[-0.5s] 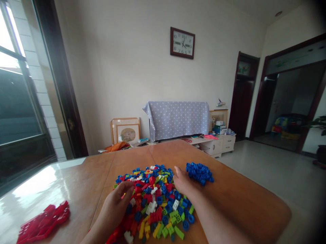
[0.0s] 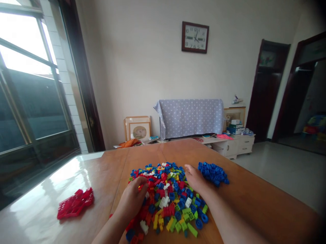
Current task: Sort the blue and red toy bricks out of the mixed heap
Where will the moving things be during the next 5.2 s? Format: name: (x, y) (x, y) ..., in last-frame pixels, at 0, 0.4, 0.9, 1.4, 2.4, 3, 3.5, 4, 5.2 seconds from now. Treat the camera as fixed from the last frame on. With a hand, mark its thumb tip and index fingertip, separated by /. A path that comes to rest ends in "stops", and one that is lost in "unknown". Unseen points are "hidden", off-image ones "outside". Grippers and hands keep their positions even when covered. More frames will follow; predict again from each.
left hand: (148, 184)/(149, 183) (158, 195)/(161, 180) (156, 194)/(158, 193) (161, 187)/(160, 179) (154, 184)/(154, 177) (153, 184)/(153, 178) (153, 183)/(154, 180) (149, 182)/(150, 179) (152, 201)/(150, 201)
right hand: (187, 172)/(184, 165) (170, 186)/(164, 181) (166, 194)/(162, 186) (163, 198)/(157, 188) (192, 171)/(187, 167) (186, 171)/(185, 164) (188, 171)/(192, 164) (184, 170)/(184, 166) (166, 202)/(163, 195)

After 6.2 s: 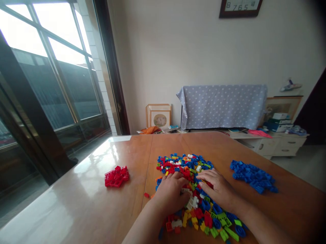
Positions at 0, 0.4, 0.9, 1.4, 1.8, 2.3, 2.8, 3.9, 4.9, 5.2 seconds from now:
mixed heap of toy bricks: (191, 193) (190, 192) (196, 200) (196, 200) (196, 200) (196, 200) (196, 200) (196, 200) (200, 183) (198, 191)
small blue toy brick: (161, 234) (161, 234) (161, 234) (161, 234) (172, 214) (182, 196) (189, 181) hidden hidden hidden
left hand: (190, 195)/(191, 188) (176, 194)/(176, 190) (164, 171)/(165, 172) (162, 171)/(162, 172) (157, 166)/(157, 168) (157, 166)/(158, 168) (166, 171)/(168, 172) (163, 167)/(164, 165) (181, 155)/(177, 155) (178, 166)/(175, 165)
right hand: (201, 184)/(196, 179) (201, 183)/(197, 178) (200, 187)/(194, 180) (184, 228)/(173, 220) outside outside/(154, 243) (189, 176)/(189, 182) (197, 178)/(194, 176) (192, 202)/(187, 183) (192, 202)/(187, 184)

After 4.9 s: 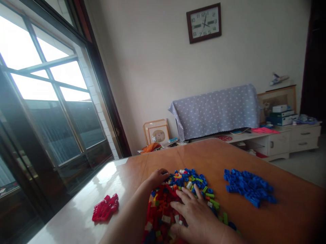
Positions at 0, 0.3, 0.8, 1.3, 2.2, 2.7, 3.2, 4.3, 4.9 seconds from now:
mixed heap of toy bricks: (179, 205) (176, 215) (171, 217) (177, 208) (178, 225) (180, 218) (187, 207) (187, 217) (183, 214)
left hand: (170, 173)/(168, 174) (165, 187)/(164, 185) (155, 193)/(152, 193) (173, 172)/(172, 170) (172, 190)/(169, 190) (170, 166)/(170, 171) (190, 165)/(188, 169) (190, 174)/(188, 178) (214, 181)/(208, 174)
right hand: (173, 231)/(170, 207) (173, 231)/(171, 207) (172, 230)/(170, 206) (187, 196)/(181, 190) (191, 192)/(187, 187) (193, 180)/(188, 178) (204, 168)/(202, 167) (214, 164)/(209, 163) (218, 163)/(212, 161)

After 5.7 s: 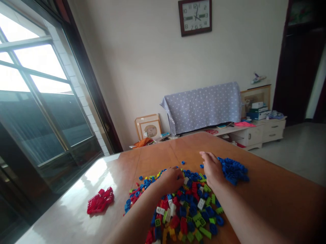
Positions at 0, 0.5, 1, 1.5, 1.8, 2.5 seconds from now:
left hand: (183, 181)/(183, 182) (155, 178)/(157, 179) (129, 180)/(131, 181) (123, 181)/(125, 182) (129, 180)/(132, 181) (129, 178)/(140, 177)

